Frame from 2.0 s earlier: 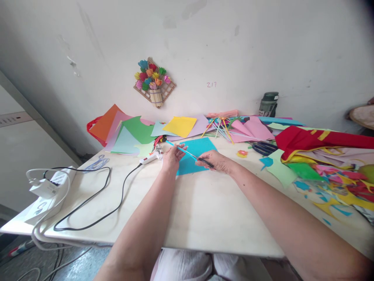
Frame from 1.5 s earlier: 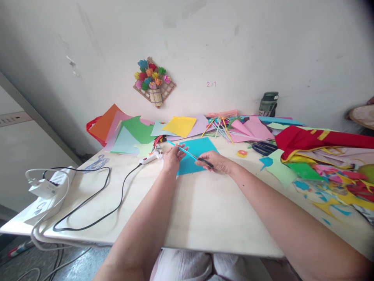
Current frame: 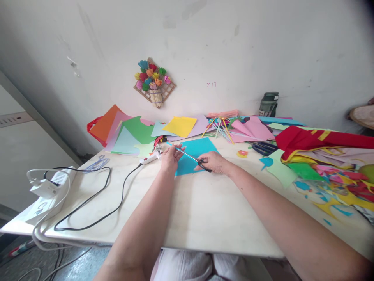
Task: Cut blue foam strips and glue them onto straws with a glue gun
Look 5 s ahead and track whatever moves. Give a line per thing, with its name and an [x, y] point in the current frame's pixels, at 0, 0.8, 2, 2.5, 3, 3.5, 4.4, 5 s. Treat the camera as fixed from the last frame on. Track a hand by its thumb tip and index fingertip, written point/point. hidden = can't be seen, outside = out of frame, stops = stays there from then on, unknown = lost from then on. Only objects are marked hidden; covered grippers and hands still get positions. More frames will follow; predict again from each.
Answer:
blue foam strip: [182, 151] [187, 153] [188, 155] [188, 155] [190, 155] [190, 156] stops

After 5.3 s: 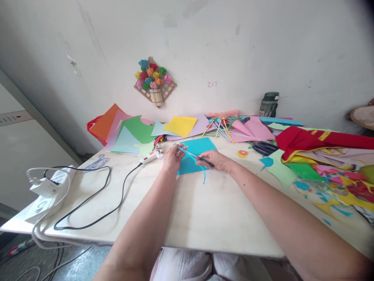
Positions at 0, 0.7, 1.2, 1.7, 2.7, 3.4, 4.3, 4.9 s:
blue foam strip: [193, 157] [194, 158] [195, 158] [195, 158] [196, 159] [196, 160] [199, 163] [199, 165]
left hand: [177, 145]/[179, 145] [178, 146]/[179, 146] [179, 146]/[180, 145] [178, 146]/[178, 145] [179, 145]/[180, 144] [177, 144]/[178, 144] [186, 147]/[184, 148] [189, 149]/[187, 149]

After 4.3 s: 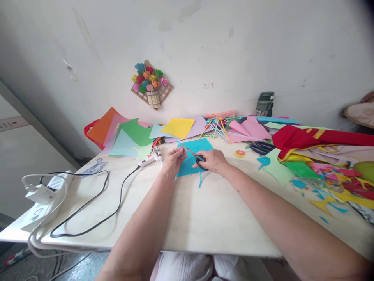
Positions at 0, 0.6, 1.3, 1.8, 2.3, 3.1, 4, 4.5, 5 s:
black-handled scissors: [196, 157] [196, 156] [197, 156] [197, 156] [199, 158] [202, 166] stops
blue foam strip: [197, 165] [197, 166] [197, 166] [197, 167] [185, 155] [187, 159] [184, 164] [192, 163] [192, 158]
left hand: [183, 149]/[182, 150] [187, 151]/[185, 151] [187, 151]/[186, 151] [189, 152]/[188, 152] [175, 148]/[173, 148] [181, 146]/[180, 146] stops
right hand: [195, 164]/[197, 157] [195, 163]/[197, 159] [194, 162]/[197, 158] [194, 162]/[197, 159] [197, 164]/[199, 161] [197, 155]/[196, 152] [199, 153]/[201, 161] [189, 164]/[194, 164] [191, 162]/[196, 165]

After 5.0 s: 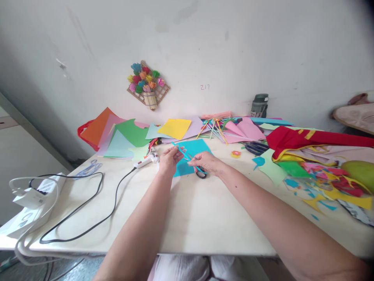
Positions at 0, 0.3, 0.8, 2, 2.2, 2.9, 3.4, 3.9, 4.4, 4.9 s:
blue foam strip: [188, 159] [188, 159] [184, 158] [183, 158] [183, 160] [185, 166] [184, 161] [183, 162] [181, 166] [188, 164]
left hand: [179, 147]/[178, 148] [179, 147]/[179, 149] [172, 146]/[172, 150] [168, 147]/[168, 150] [171, 146]/[171, 150] [178, 147]/[177, 151] [172, 146]/[172, 151] [170, 146]/[170, 150] [171, 146]/[171, 150] [177, 146]/[178, 149]
right hand: [187, 163]/[193, 166] [188, 168]/[195, 169] [191, 169]/[197, 171] [198, 154]/[199, 161] [199, 153]/[200, 160] [197, 151]/[194, 154] [187, 171]/[190, 175] [189, 175]/[197, 176] [187, 171]/[190, 176] [184, 167]/[188, 170]

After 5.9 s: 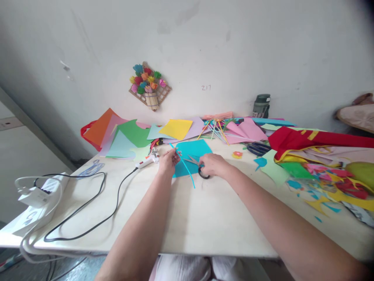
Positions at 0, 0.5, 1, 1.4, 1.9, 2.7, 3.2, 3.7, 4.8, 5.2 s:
black-handled scissors: [199, 166] [201, 162] [206, 164] [206, 162] [196, 160] [196, 157] [195, 155] [195, 156] [194, 157] [200, 150]
blue foam strip: [185, 164] [185, 162] [185, 161] [184, 164] [187, 168] [195, 169] [194, 170] [197, 172] [201, 170] [185, 175]
left hand: [176, 148]/[176, 150] [177, 150]/[175, 149] [175, 150]/[173, 151] [177, 150]/[175, 150] [181, 152]/[178, 149] [188, 153]/[186, 152] [189, 153]/[188, 151] [188, 152]/[186, 151] [186, 154]/[184, 151] [183, 152]/[183, 151]
right hand: [204, 169]/[200, 166] [208, 166]/[203, 163] [206, 170]/[205, 169] [203, 166]/[208, 168] [190, 161]/[195, 164] [190, 161]/[193, 162] [190, 161]/[194, 159] [191, 163]/[195, 159] [192, 163]/[195, 158] [196, 155]/[197, 154]

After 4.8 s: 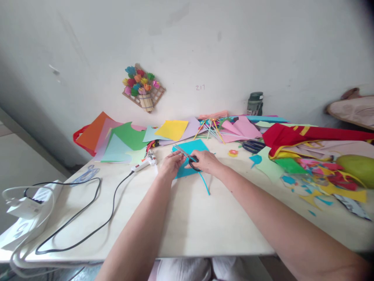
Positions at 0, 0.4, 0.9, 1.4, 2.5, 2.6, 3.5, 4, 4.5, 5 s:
black-handled scissors: [189, 158] [195, 151] [207, 148] [212, 148] stops
blue foam strip: [198, 170] [182, 176] [174, 174] [173, 176] [181, 144] [185, 142] stops
blue foam strip: hidden hidden [193, 158] [193, 158] [192, 152] [191, 151] [188, 158] [193, 162] [196, 166] [196, 169]
right hand: [188, 164]/[191, 159] [192, 155]/[194, 155] [207, 149]/[208, 148] [203, 157]/[201, 159] [203, 153]/[205, 155] [204, 151]/[206, 155] [188, 161]/[192, 165] [188, 162]/[192, 166] [191, 167]/[195, 171] [187, 163]/[190, 167]

